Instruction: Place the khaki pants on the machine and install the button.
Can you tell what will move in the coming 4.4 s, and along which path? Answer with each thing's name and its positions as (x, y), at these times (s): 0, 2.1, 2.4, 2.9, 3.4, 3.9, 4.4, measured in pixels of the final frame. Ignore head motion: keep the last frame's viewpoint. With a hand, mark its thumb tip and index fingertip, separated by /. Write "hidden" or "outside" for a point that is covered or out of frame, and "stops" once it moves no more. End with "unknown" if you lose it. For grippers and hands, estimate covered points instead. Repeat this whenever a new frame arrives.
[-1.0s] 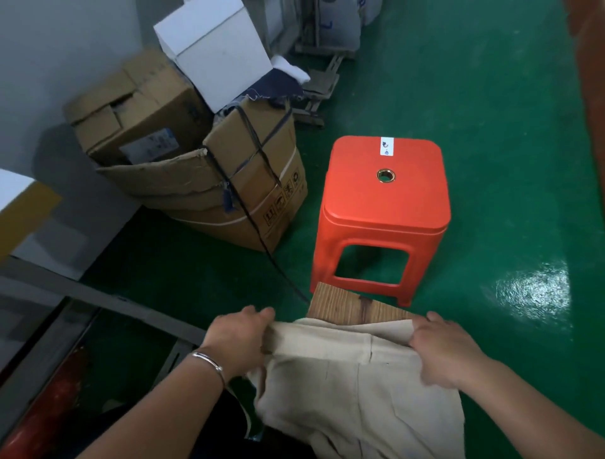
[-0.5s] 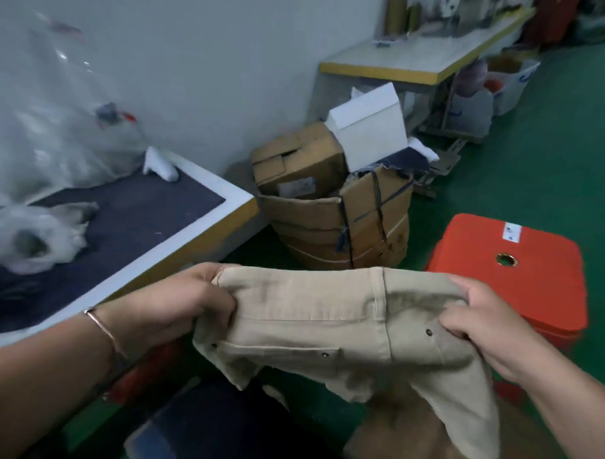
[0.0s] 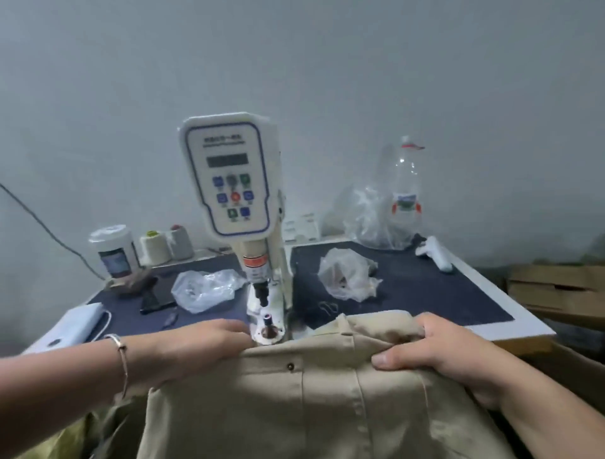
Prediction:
khaki pants: (317, 397) hidden (230, 354) (227, 364) (227, 372) (226, 370) (221, 379)

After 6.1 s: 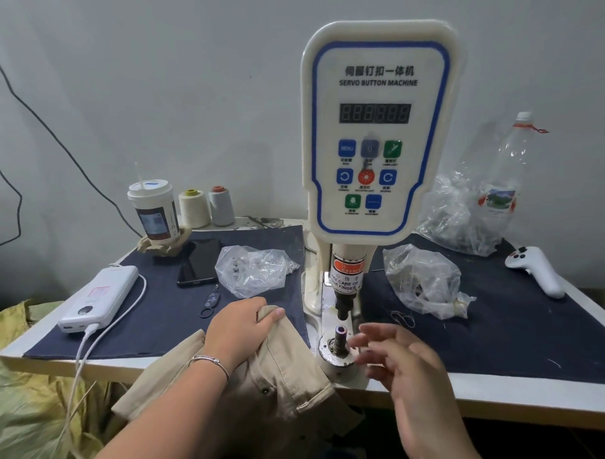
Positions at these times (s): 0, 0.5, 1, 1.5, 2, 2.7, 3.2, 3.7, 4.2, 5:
khaki pants: (269, 388) (258, 389) (215, 383) (231, 384) (235, 387) (252, 390) (266, 387) (271, 391) (271, 399) (265, 405)
left hand: (279, 302)/(254, 322) (261, 313)/(250, 321) (264, 311)/(258, 316) (263, 310)/(260, 315) (264, 309)/(259, 314) (266, 312)/(261, 321) (281, 305)/(257, 322) stops
right hand: (365, 349)/(354, 334) (253, 265)/(239, 262) (244, 266)/(247, 255) (243, 263)/(241, 257) (244, 263)/(238, 262) (241, 256)/(239, 261) (329, 407)/(337, 398) (422, 325)/(426, 329) (423, 334)/(425, 333) (346, 322)/(349, 324)

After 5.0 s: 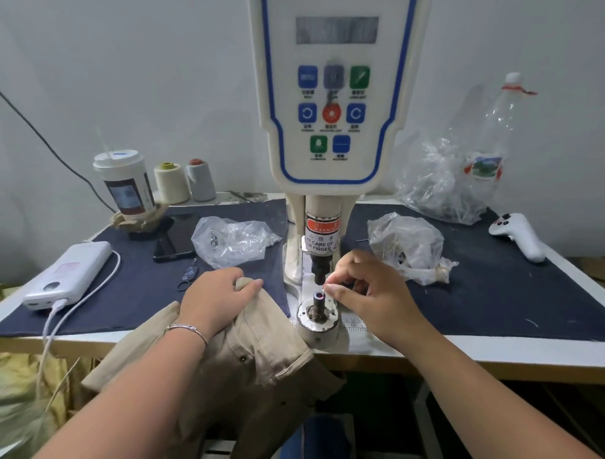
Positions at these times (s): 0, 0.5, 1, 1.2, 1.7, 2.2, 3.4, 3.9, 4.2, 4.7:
khaki pants: (246, 374) (245, 374) (233, 390) (235, 425) outside outside (326, 380) stops
left hand: (258, 274)/(233, 292) (258, 274)/(237, 292) (276, 286)/(241, 297) (313, 301)/(290, 324) (375, 363)/(377, 369) (346, 371)/(349, 392) (285, 302)/(283, 307) (286, 302)/(283, 309) stops
right hand: (325, 288)/(328, 289) (318, 292)/(325, 289) (346, 346)/(344, 351) (292, 427)/(287, 410) (391, 430)/(398, 450) (454, 374)/(457, 386) (352, 299)/(354, 305) (354, 299)/(356, 306) (355, 299)/(354, 306) (360, 300)/(354, 303)

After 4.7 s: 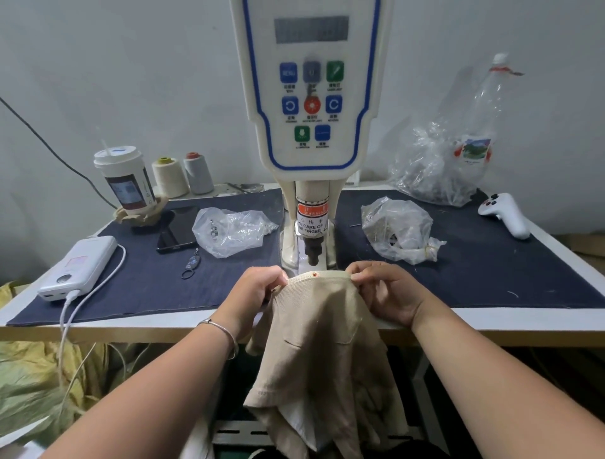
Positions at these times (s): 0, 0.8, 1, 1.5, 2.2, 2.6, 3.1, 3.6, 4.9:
khaki pants: (320, 355) (333, 455) outside (330, 412) (386, 430) outside (354, 441) (256, 363) (254, 335)
left hand: (284, 284)/(283, 293) (349, 371)/(349, 366) (333, 364)/(305, 352) (244, 363)/(253, 348) (370, 373)/(365, 370) (342, 358)/(338, 351) (321, 355)/(313, 369) (262, 281)/(254, 300) (247, 266)/(236, 288)
right hand: (349, 279)/(344, 282) (354, 330)/(356, 308) (370, 431)/(349, 360) (373, 328)/(351, 331) (372, 282)/(374, 270) (366, 379)/(353, 375) (349, 344)/(374, 352) (408, 248)/(411, 256) (396, 240)/(396, 244)

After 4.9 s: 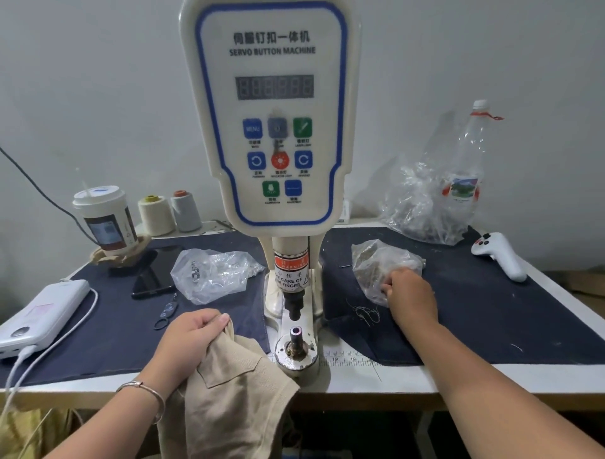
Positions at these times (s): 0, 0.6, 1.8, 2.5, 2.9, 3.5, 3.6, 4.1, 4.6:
khaki pants: (232, 397) (234, 410) (231, 423) (232, 422) (231, 422) outside outside outside (325, 428)
left hand: (227, 314)/(213, 340) (227, 315)/(218, 341) (226, 312)/(217, 340) (226, 313)/(214, 339) (227, 312)/(219, 340) (261, 384)/(260, 400) (275, 382)/(277, 397) (292, 415)/(281, 421) (267, 342)/(256, 355)
right hand: (389, 282)/(389, 287) (390, 280)/(392, 280) (302, 321)/(298, 318) (299, 320)/(299, 311) (314, 325)/(311, 302) (273, 444)/(257, 388) (279, 447)/(273, 421) (360, 436)/(374, 448) (331, 334)/(341, 344)

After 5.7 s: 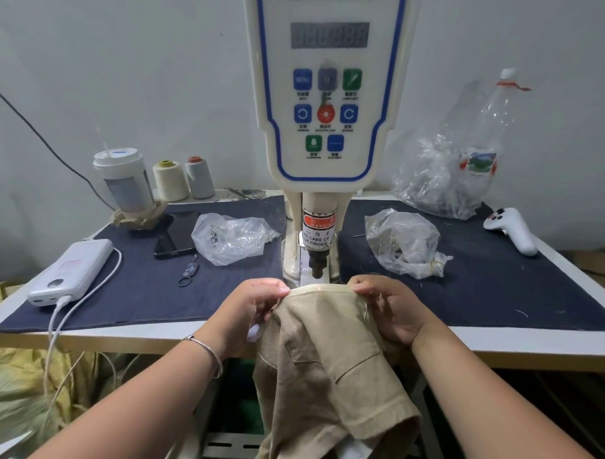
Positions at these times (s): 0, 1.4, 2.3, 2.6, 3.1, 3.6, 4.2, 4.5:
khaki pants: (331, 369) (332, 378) (217, 363) (226, 340) (224, 340) (223, 342) (226, 343) (229, 345)
left hand: (291, 295)/(282, 304) (289, 295)/(279, 303) (217, 276)/(213, 278) (215, 285)/(208, 294) stops
right hand: (351, 290)/(358, 297) (354, 289)/(358, 298) (227, 239)/(218, 237) (219, 241)/(221, 229) (224, 237)/(222, 229) (230, 225)/(229, 221) (232, 216)/(234, 205) (229, 218)/(232, 217)

